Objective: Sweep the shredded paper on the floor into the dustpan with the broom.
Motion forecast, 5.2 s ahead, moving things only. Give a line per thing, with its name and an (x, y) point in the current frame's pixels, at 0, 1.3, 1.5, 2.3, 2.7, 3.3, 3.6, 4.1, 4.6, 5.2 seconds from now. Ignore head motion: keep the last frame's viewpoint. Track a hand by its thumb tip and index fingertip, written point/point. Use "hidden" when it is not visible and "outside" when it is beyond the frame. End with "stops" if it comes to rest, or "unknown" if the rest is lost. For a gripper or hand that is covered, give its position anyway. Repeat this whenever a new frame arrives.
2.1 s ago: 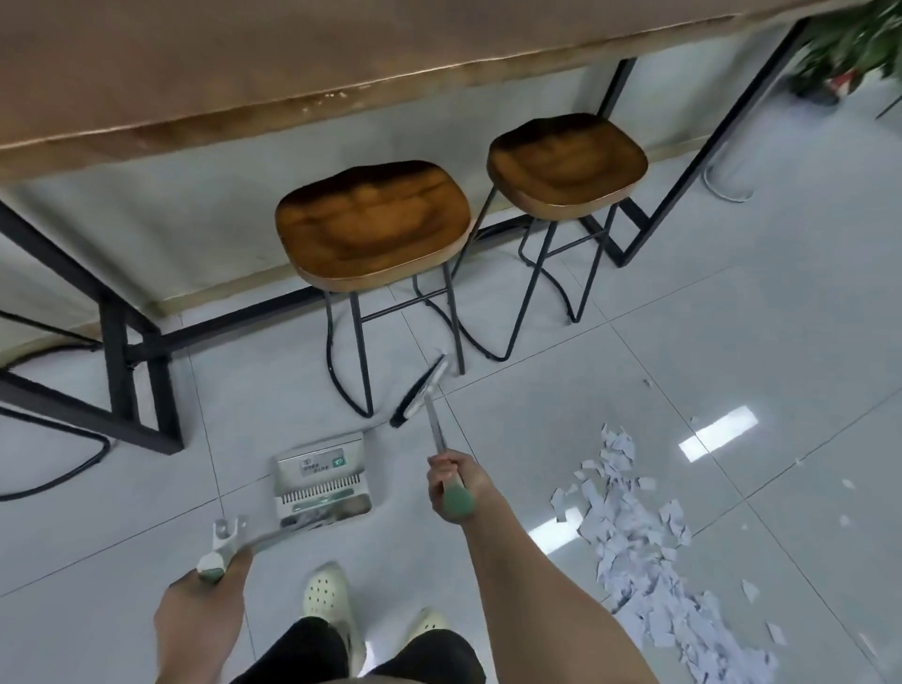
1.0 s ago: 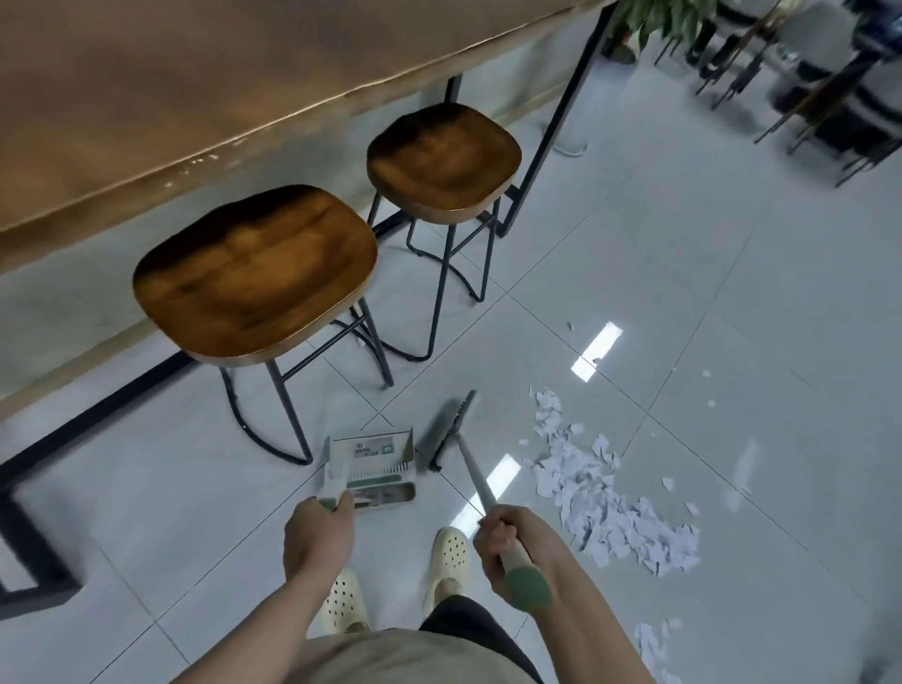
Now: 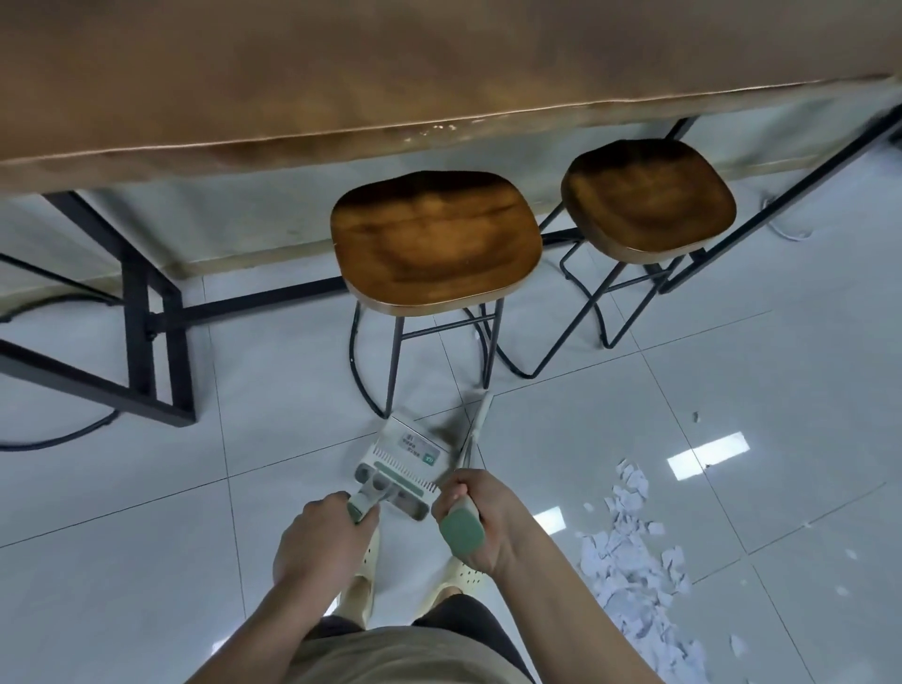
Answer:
white and green broom: (465, 457) hidden hidden (514, 532) (644, 592) (686, 655) outside outside outside outside
white long-handled dustpan: (403, 468) (359, 440) (357, 443) (358, 470) (445, 521) (575, 601) (635, 634) (748, 602) (788, 560) (812, 533)
shredded white paper: (637, 581) (637, 581) (637, 581) (637, 581) (637, 581) (637, 581) outside outside outside outside
left hand: (372, 492)/(355, 528) (299, 468)/(271, 498) (306, 463)/(288, 494) (355, 488)/(331, 511) (406, 516)/(378, 543) (543, 583)/(527, 604) (595, 604)/(579, 624) (708, 594)/(681, 607) (743, 534)/(717, 531) (781, 512)/(758, 500)

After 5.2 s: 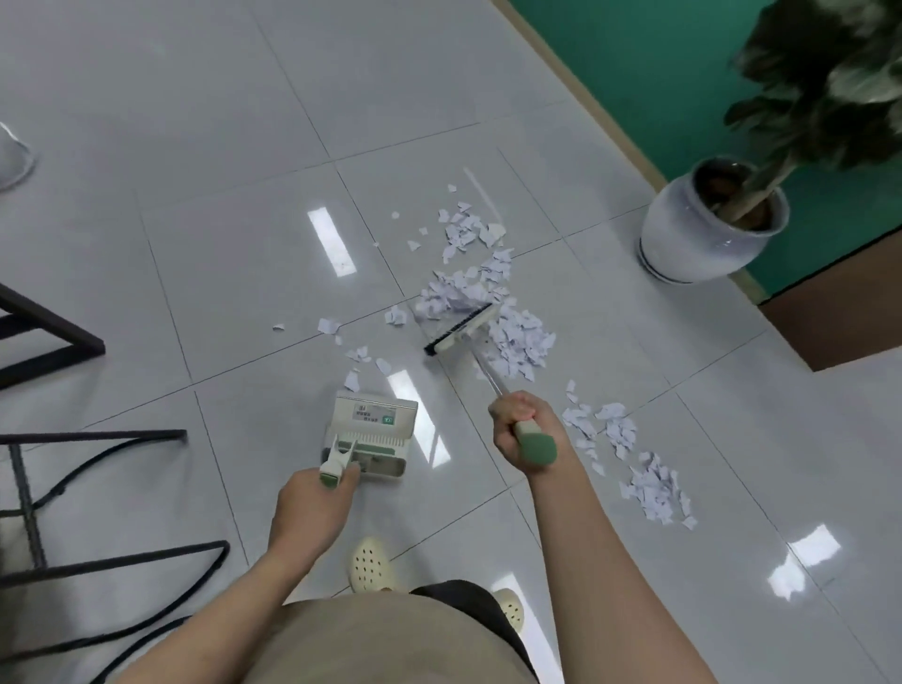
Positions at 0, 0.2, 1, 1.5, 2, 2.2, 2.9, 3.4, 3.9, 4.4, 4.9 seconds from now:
white and green broom: (488, 372) (558, 390) (847, 575) (703, 418) (739, 394) (732, 412) (600, 238) (697, 197) (743, 231) (614, 156) (630, 97)
white long-handled dustpan: (371, 434) (410, 403) (673, 466) (625, 434) (594, 367) (590, 355) (526, 285) (573, 227) (647, 205) (557, 169) (522, 137)
shredded white paper: (486, 307) (482, 273) (648, 304) (604, 292) (543, 269) (543, 269) (506, 224) (523, 197) (523, 197) (504, 171) (436, 254)
left hand: (351, 463)/(337, 505) (400, 440)/(388, 478) (602, 459)/(584, 486) (590, 446)/(584, 478) (566, 393)/(558, 424) (556, 367)/(552, 391) (506, 293)/(509, 311) (566, 241)/(575, 255) (605, 209)/(606, 224) (548, 179)/(551, 196) (526, 153)/(537, 156)
right hand: (504, 407)/(524, 412) (568, 444)/(592, 454) (795, 603)/(809, 595) (704, 467)/(722, 465) (715, 413)/(725, 421) (700, 437)/(715, 436) (601, 271)/(616, 271) (689, 237)/(708, 224) (723, 261)/(734, 249) (629, 181)/(639, 185) (642, 126)/(656, 118)

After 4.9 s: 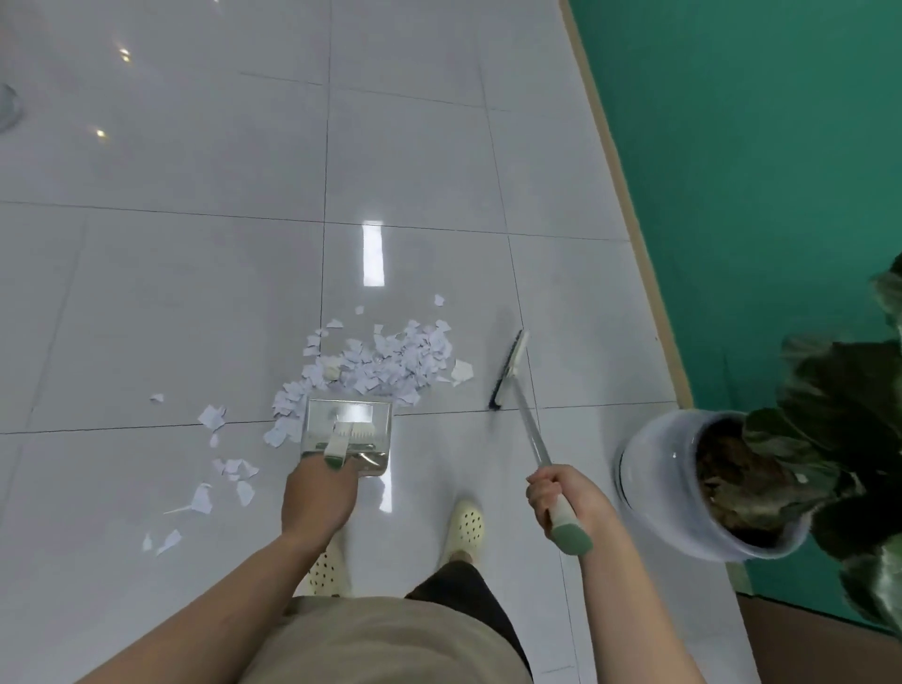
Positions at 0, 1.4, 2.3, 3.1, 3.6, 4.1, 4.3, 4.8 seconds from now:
white and green broom: (531, 429) (384, 545) outside outside outside (1, 640) outside outside
white long-handled dustpan: (348, 434) (305, 676) outside outside outside outside outside outside
shredded white paper: (374, 369) (374, 369) (374, 369) (374, 369) (374, 369) (114, 580) (365, 352) (365, 352)
left hand: (347, 458)/(347, 483) outside outside outside outside outside outside outside
right hand: (526, 488)/(551, 483) (422, 607)/(418, 603) outside outside outside outside outside outside

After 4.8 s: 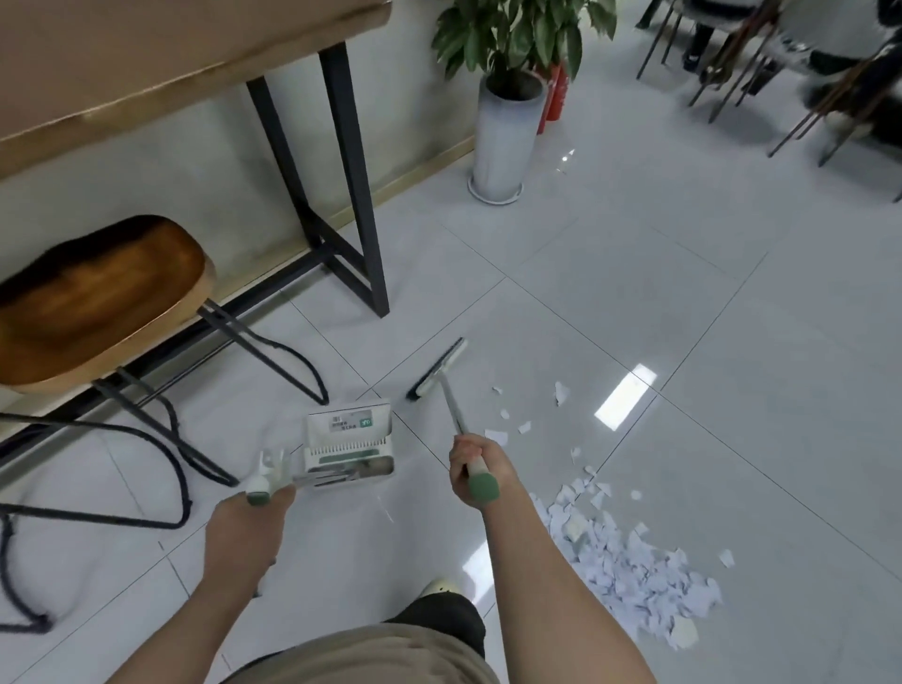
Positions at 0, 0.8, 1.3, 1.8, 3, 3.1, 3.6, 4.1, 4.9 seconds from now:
white and green broom: (455, 410) (531, 312) (540, 224) (601, 262) (654, 278) (656, 305) (706, 455) (683, 512) (601, 414)
white long-handled dustpan: (348, 446) (454, 319) (483, 224) (562, 192) (628, 219) (627, 235) (631, 314) (678, 370) (665, 359)
shredded white paper: (627, 567) (627, 567) (627, 567) (627, 567) (627, 567) (627, 567) (627, 567) (602, 543) (577, 497)
left hand: (288, 491)/(277, 521) (412, 306)/(398, 318) (471, 214)/(465, 224) (564, 187)/(558, 194) (615, 217)/(585, 200) (611, 230)/(584, 212) (640, 309)/(621, 297) (705, 373)/(680, 354) (701, 365)/(676, 343)
right hand: (445, 446)/(473, 450) (513, 313)/(528, 311) (522, 234)/(538, 247) (596, 253)/(593, 252) (615, 280)/(606, 284) (618, 304)/(601, 310) (648, 448)/(640, 447) (635, 508)/(627, 513) (535, 398)/(526, 418)

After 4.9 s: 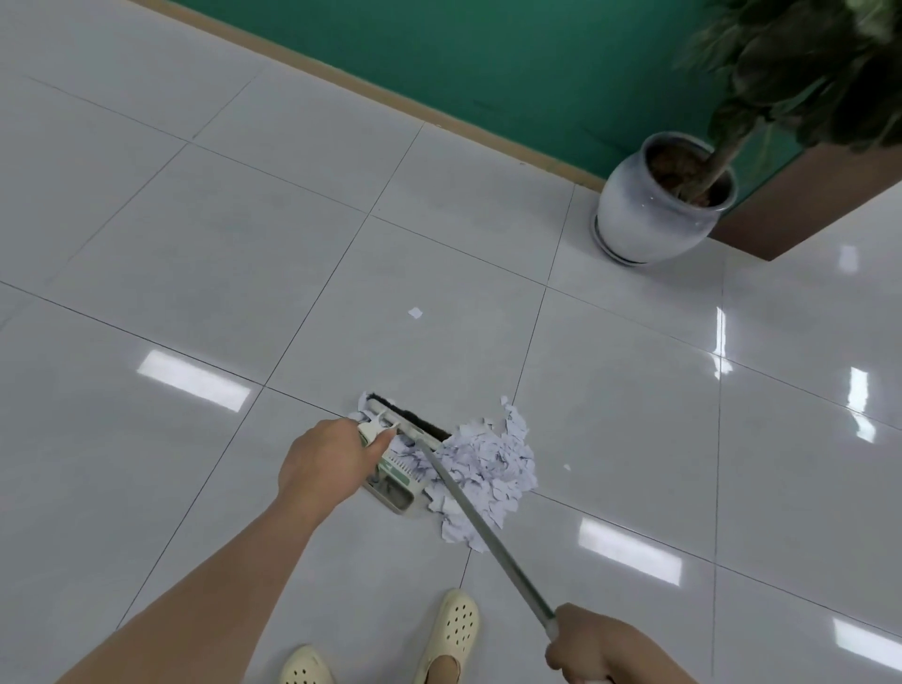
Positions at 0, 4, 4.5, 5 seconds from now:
white and green broom: (482, 525) hidden hidden (616, 586)
white long-handled dustpan: (393, 471) hidden hidden (565, 484)
shredded white paper: (476, 470) (481, 528) stops

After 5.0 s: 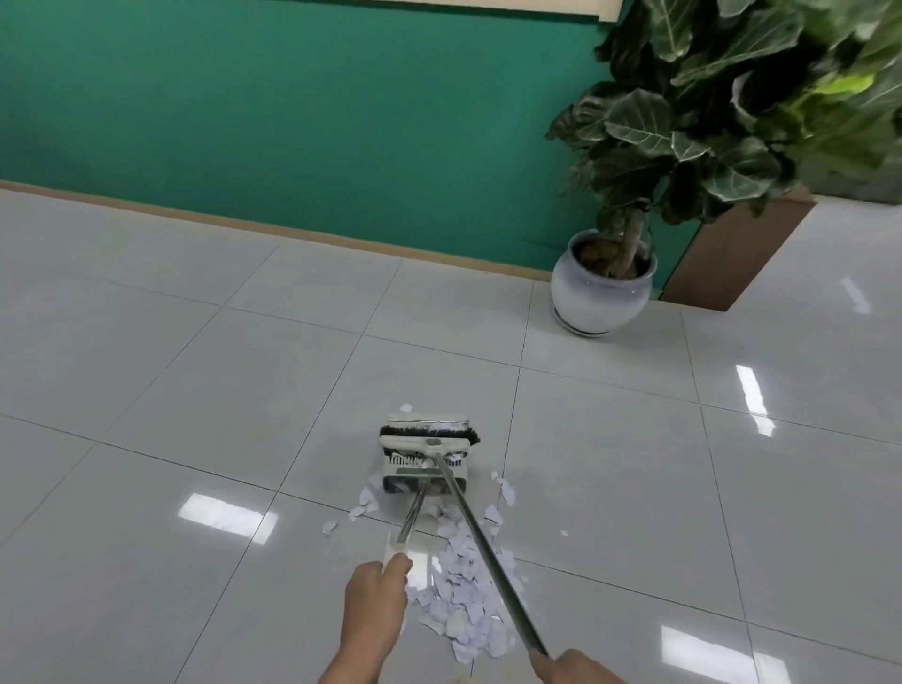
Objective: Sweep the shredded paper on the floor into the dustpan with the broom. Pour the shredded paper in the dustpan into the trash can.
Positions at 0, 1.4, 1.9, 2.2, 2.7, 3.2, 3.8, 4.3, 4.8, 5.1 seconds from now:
white and green broom: (485, 549) outside outside outside outside outside outside hidden hidden hidden
white long-handled dustpan: (424, 468) outside outside outside outside outside outside hidden hidden hidden
left hand: (405, 558)/(399, 587) outside outside outside outside outside outside unknown
right hand: (531, 625)/(538, 654) outside outside outside outside outside outside unknown

